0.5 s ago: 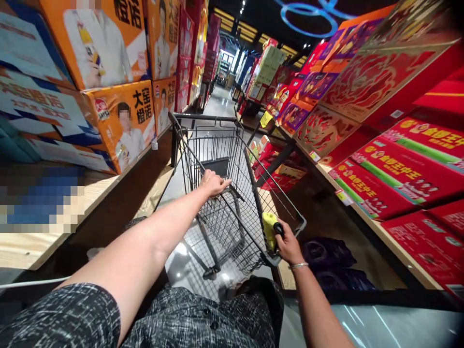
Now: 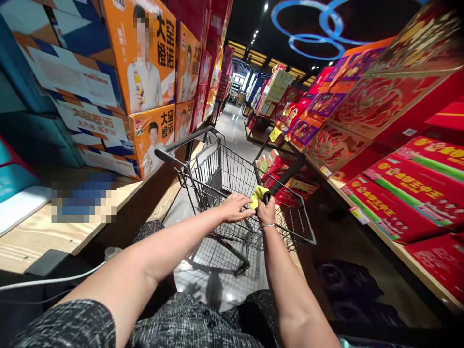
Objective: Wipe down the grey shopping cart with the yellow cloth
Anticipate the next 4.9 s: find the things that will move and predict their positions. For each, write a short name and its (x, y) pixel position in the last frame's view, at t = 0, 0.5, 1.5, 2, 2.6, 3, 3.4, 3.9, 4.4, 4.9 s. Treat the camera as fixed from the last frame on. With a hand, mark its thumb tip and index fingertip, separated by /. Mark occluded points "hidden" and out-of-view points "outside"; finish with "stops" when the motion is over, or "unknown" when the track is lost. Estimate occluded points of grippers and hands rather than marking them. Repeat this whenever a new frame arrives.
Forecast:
yellow cloth: (271, 218) (264, 199) (187, 195) (159, 183) (197, 219) (203, 199) (263, 201) (197, 194) (217, 227) (218, 207)
left hand: (251, 211)/(251, 201) (191, 184)/(187, 183) (134, 154)/(175, 161) (125, 141)/(173, 158) (181, 179)/(182, 177) (178, 181)/(182, 176) (180, 186)/(184, 178) (190, 182)/(192, 182) (190, 180)/(188, 179) (202, 197)/(203, 191)

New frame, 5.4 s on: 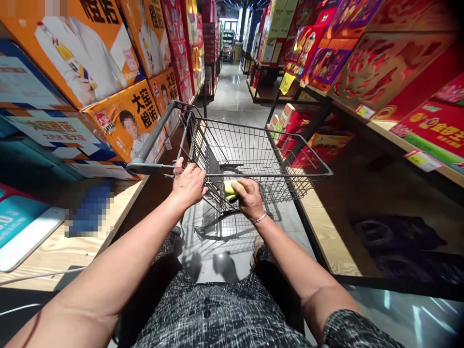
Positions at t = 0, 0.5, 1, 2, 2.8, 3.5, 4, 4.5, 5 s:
yellow cloth: (231, 189) (282, 170) (251, 169) (250, 208) (259, 206) (303, 199) (257, 205) (277, 202) (276, 233)
left hand: (208, 187)/(208, 177) (221, 190)/(218, 173) (219, 180)/(216, 169) (215, 166)/(214, 163) (240, 177)/(250, 167) (235, 169)/(241, 163) (239, 178)/(251, 169) stops
right hand: (240, 194)/(229, 186) (289, 177)/(283, 167) (260, 175)/(251, 163) (254, 208)/(248, 208) (266, 209)/(258, 203) (318, 211)/(304, 195) (258, 210)/(251, 206) (279, 211)/(269, 202) (276, 237)/(269, 233)

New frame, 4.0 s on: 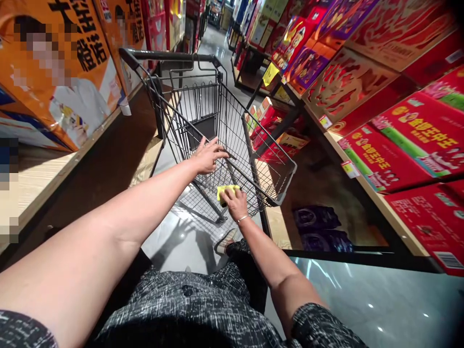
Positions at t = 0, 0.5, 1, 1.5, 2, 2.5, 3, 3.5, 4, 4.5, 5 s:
grey wire shopping cart: (218, 143) (219, 140) (218, 144) (219, 143) (217, 137) (214, 133) (209, 126) (207, 128) (204, 140) (200, 148) (194, 150)
yellow cloth: (227, 193) (247, 193) (240, 220) (263, 194) (249, 185) (226, 199) (216, 195) (238, 182) (219, 190) (193, 227) (198, 215)
left hand: (214, 165)/(228, 158) (214, 163)/(227, 158) (213, 165)/(226, 159) (224, 179)/(237, 166) (216, 167)/(228, 157) (216, 173)/(232, 170) (205, 169)/(217, 166) (204, 179)/(221, 175) (200, 181)/(196, 183) (174, 188)/(180, 180) (157, 190)/(163, 173)
right hand: (228, 199)/(221, 194) (247, 201)/(240, 192) (239, 224)/(234, 219) (271, 206)/(268, 186) (256, 196)/(250, 181) (227, 204)/(218, 199) (222, 203)/(213, 194) (247, 185)/(238, 176) (223, 197)/(220, 187) (192, 231)/(186, 229) (200, 219)/(192, 217)

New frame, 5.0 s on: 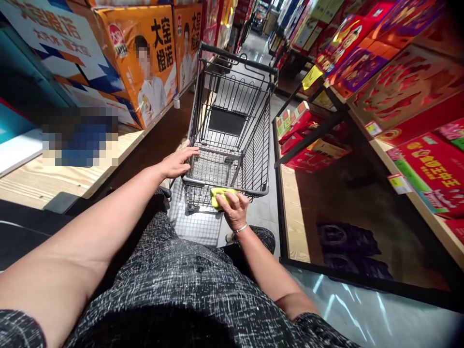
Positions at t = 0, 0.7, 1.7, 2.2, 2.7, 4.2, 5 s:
grey wire shopping cart: (228, 138) (225, 142) (215, 140) (221, 140) (228, 134) (228, 132) (233, 132)
yellow cloth: (222, 197) (228, 203) (246, 197) (245, 179) (220, 187) (223, 179) (237, 163)
left hand: (194, 167)/(199, 156) (216, 181)/(220, 169) (209, 197)/(192, 193) (206, 185)/(189, 182) (207, 169)/(208, 168) (212, 171)/(217, 168) (220, 165)/(212, 169)
right hand: (222, 202)/(216, 198) (231, 210)/(223, 205) (257, 207)/(246, 190) (257, 183)/(242, 173) (224, 192)/(215, 185) (227, 187)/(214, 179) (237, 170)/(241, 158)

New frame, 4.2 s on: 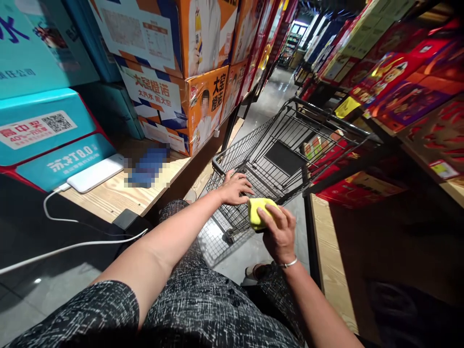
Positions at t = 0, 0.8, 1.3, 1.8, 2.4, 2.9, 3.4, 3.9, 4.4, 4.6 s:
grey wire shopping cart: (268, 164) (272, 164) (278, 163) (278, 162) (277, 161) (278, 161) (279, 164) (283, 170) (286, 175) (290, 176)
yellow cloth: (262, 213) (275, 195) (255, 206) (245, 222) (258, 211) (310, 184) (272, 186) (278, 184) (277, 189) (246, 207)
left hand: (248, 200)/(253, 197) (257, 196)/(247, 198) (253, 190)/(243, 192) (252, 189)/(247, 192) (265, 202)/(259, 203) (263, 200)/(255, 202) (255, 199)/(248, 201) (241, 187)/(234, 189) (251, 182)/(252, 181) (249, 179)/(248, 180)
right hand: (264, 221)/(253, 211) (274, 203)/(280, 191) (255, 211)/(249, 207) (252, 225)/(245, 220) (253, 216)/(260, 211) (300, 187)/(308, 176) (278, 188)/(271, 186) (292, 190)/(283, 183) (278, 198)/(271, 188) (245, 213)/(239, 211)

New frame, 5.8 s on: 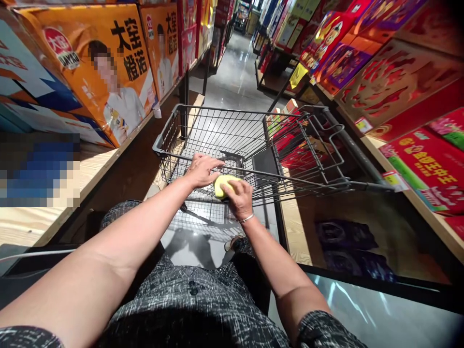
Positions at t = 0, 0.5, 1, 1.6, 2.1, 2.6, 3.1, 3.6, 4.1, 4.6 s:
grey wire shopping cart: (241, 155) (236, 157) (240, 160) (235, 163) (238, 165) (239, 166) (238, 163) stops
yellow cloth: (225, 186) (310, 187) (237, 199) (266, 208) (226, 213) (218, 201) (238, 211) (259, 217) (297, 210) (253, 213)
left hand: (220, 173)/(224, 166) (222, 171)/(223, 168) (214, 172)/(217, 170) (204, 163)/(200, 164) (204, 165)/(202, 166) (202, 170)/(203, 163) (232, 227)/(227, 224) (263, 242)/(260, 240) (262, 196)/(263, 186) (259, 185)/(259, 184)
right hand: (229, 193)/(220, 187) (311, 193)/(305, 184) (237, 203)/(230, 198) (271, 219)/(268, 204) (234, 221)/(226, 210) (229, 210)/(223, 195) (232, 219)/(237, 210) (250, 229)/(259, 208) (296, 225)/(298, 209) (265, 221)/(257, 208)

